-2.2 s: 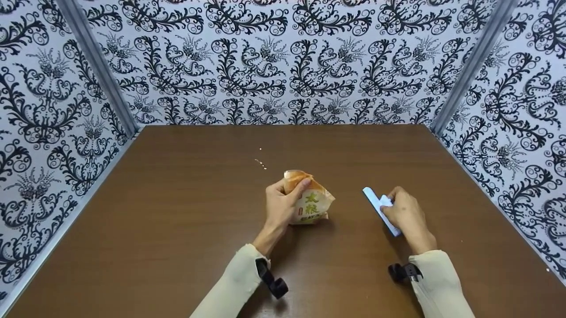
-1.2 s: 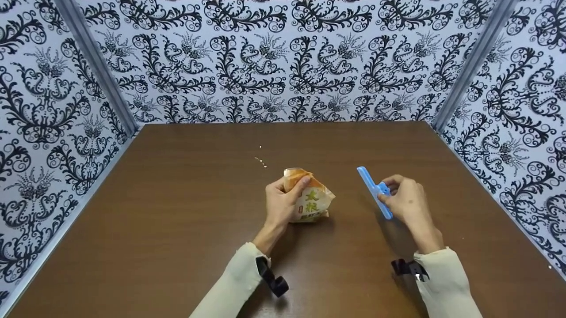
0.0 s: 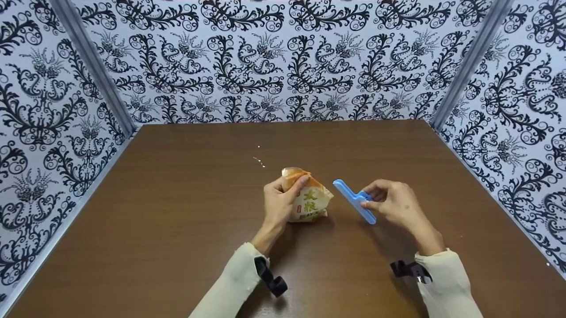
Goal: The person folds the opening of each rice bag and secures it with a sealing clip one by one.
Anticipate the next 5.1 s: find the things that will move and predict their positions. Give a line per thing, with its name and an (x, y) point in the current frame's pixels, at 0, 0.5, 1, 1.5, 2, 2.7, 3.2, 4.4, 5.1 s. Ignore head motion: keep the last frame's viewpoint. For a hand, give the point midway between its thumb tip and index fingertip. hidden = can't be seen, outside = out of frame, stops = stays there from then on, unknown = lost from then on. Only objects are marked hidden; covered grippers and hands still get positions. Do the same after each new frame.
light blue sealing clip: (356, 201) (355, 207) (353, 209) (351, 209) (349, 208) (348, 207) (347, 207) (343, 203) (341, 202)
right hand: (364, 202) (364, 207) (361, 210) (359, 209) (356, 209) (355, 207) (354, 206) (349, 203) (348, 202)

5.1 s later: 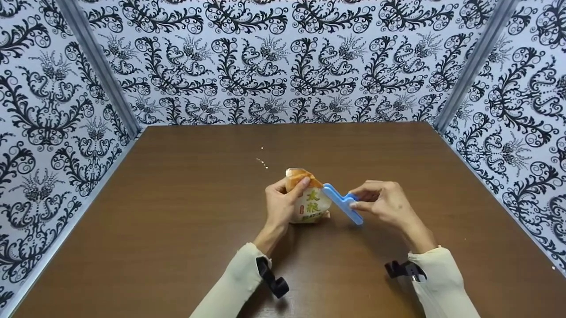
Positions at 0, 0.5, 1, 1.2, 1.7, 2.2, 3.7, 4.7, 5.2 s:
light blue sealing clip: (343, 203) (342, 202) (339, 201) (339, 200) (339, 199) (339, 198) (335, 196) stops
right hand: (351, 203) (348, 202) (347, 201) (347, 200) (347, 200) (346, 200) (343, 196) stops

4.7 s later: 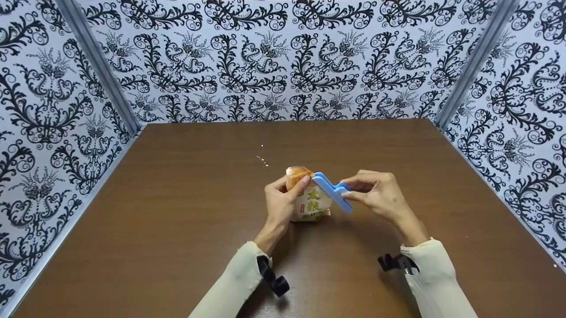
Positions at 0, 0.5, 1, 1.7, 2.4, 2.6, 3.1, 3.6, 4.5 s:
light blue sealing clip: (333, 192) (332, 191) (331, 191) (331, 191) (329, 189) (328, 188) (327, 187) stops

